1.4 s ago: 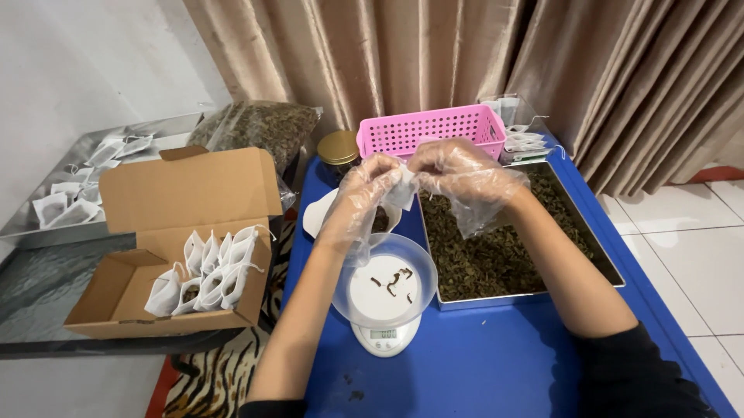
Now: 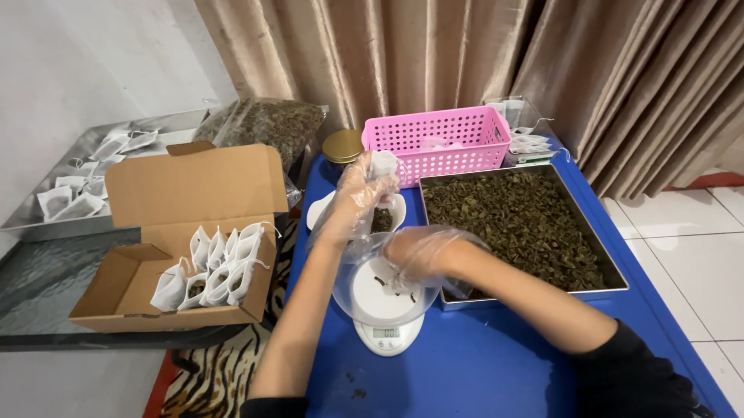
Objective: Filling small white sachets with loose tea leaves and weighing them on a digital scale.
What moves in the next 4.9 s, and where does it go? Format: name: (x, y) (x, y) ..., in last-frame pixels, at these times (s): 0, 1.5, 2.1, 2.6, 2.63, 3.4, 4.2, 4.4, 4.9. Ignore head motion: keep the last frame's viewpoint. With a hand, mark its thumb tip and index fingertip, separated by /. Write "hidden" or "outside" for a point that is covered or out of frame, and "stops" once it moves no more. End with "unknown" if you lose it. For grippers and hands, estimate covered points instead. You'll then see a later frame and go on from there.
small white drawstring sachet: (385, 167) (412, 199) (409, 198) (403, 192) (403, 192) (410, 191) (403, 183) (404, 184) (402, 190)
pinch of dark tea stems: (396, 282) (408, 175) (406, 179) (409, 185) (409, 185) hidden hidden hidden hidden
left hand: (402, 180)/(394, 161) (432, 216)/(428, 202) (433, 217)/(428, 205) (422, 210)/(416, 195) (420, 211)/(414, 195) (417, 206)/(411, 192) (421, 192)/(415, 167) (405, 170)/(402, 160) (410, 176)/(410, 173)
right hand: (405, 275)/(412, 279) (418, 188)/(413, 181) (420, 184)/(411, 182) (428, 183)/(420, 185) (429, 184)/(422, 186) (432, 195)/(432, 197) (421, 175)/(411, 174) (421, 171)/(411, 169) (421, 177)/(410, 179)

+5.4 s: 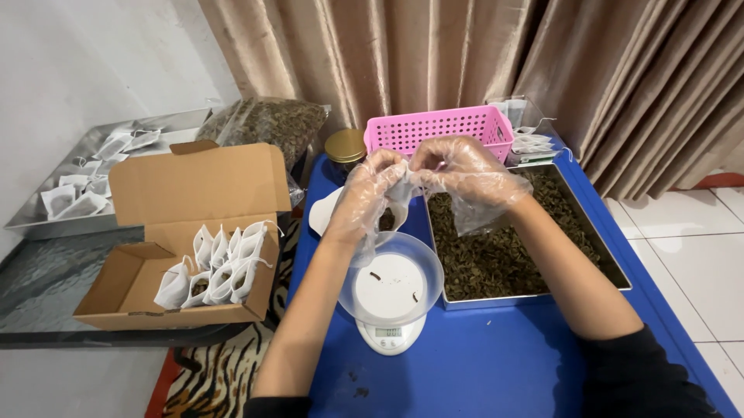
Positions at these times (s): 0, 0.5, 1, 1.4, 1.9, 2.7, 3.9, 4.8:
small white drawstring sachet: (402, 185) (405, 189) (384, 172) (386, 174) (390, 174) (393, 176) (402, 182) (410, 192)
left hand: (408, 170)/(408, 167) (417, 186)/(415, 181) (381, 156)/(380, 156) (388, 158)/(385, 156) (388, 161)/(385, 159) (392, 164)/(388, 161) (407, 173)/(403, 164) (417, 186)/(415, 177)
right hand: (416, 180)/(411, 176) (420, 193)/(410, 196) (419, 228)/(412, 227) (408, 295)/(410, 289) (388, 273)/(401, 264) (370, 270)/(379, 276) (393, 253)/(382, 252) (433, 182)/(427, 180)

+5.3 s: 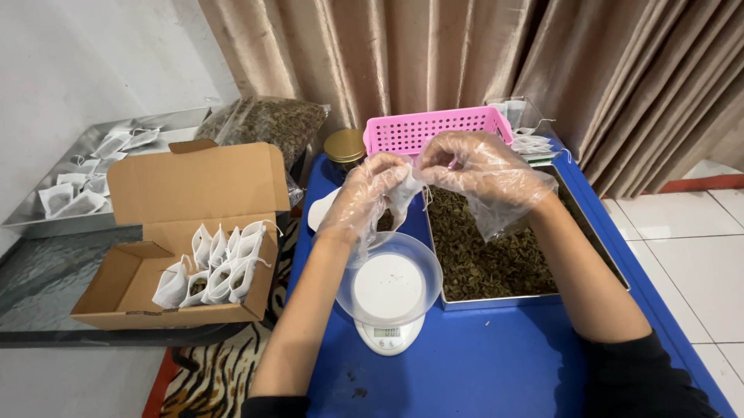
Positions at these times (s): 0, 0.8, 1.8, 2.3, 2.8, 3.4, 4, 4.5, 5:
small white drawstring sachet: (406, 188) (404, 178) (404, 178) (405, 179) (406, 181) (407, 180) (415, 184) (437, 182) (497, 146)
left hand: (411, 174)/(410, 166) (412, 166)/(406, 161) (413, 165)/(411, 163) (409, 166)/(408, 164) (416, 173)/(416, 171) (421, 173)/(416, 167) (427, 180)/(422, 170) (449, 186)/(444, 169) (500, 231)/(511, 190)
right hand: (423, 175)/(421, 173) (422, 179)/(422, 173) (418, 182)/(413, 179) (424, 180)/(416, 182) (416, 193)/(406, 194) (421, 180)/(417, 176) (430, 181)/(421, 169) (441, 184)/(440, 173) (499, 160)/(499, 147)

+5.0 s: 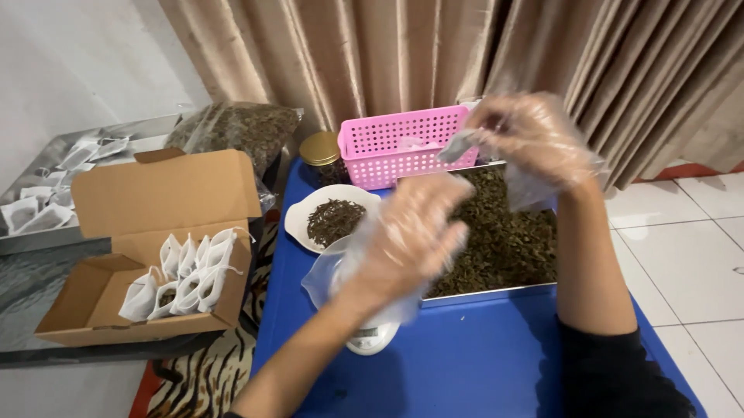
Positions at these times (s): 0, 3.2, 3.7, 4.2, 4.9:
right hand: (460, 159)/(460, 147) (457, 94)/(468, 116) (432, 147)/(429, 148) (414, 239)/(391, 209) (425, 204)/(413, 204)

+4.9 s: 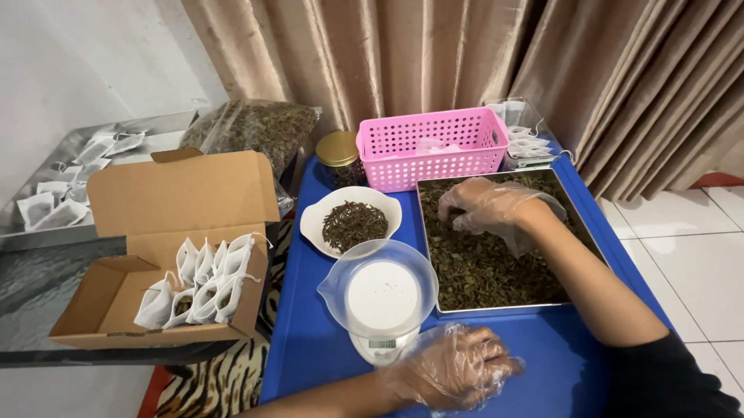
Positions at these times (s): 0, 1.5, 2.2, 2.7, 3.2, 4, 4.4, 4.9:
right hand: (459, 225)/(445, 223) (464, 242)/(464, 231) (469, 258)/(453, 245) (469, 240)/(454, 233) (466, 280)/(443, 252) (471, 285)/(441, 254) (462, 262)/(446, 251) (489, 245)/(474, 226)

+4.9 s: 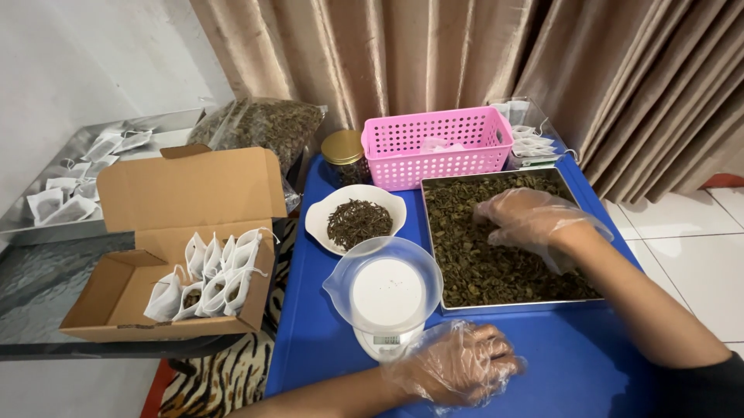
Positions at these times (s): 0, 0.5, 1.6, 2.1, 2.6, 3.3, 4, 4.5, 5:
pinch of dried green tea leaves: hidden hidden hidden hidden (382, 275) (375, 291) (394, 285) stops
left hand: (503, 382)/(518, 366) (501, 382)/(517, 366) (500, 380)/(511, 367) (498, 382)/(512, 365) (499, 379)/(517, 361) (501, 380)/(519, 362) (453, 321)/(470, 302) (383, 304)/(377, 262) (408, 279)/(406, 245)
right hand: (494, 242)/(479, 223) (473, 256)/(457, 233) (475, 231)/(459, 224) (472, 227)/(452, 220) (396, 286)/(379, 282) (396, 271)/(374, 280) (495, 213)/(487, 211) (489, 222)/(483, 218) (486, 227)/(481, 220)

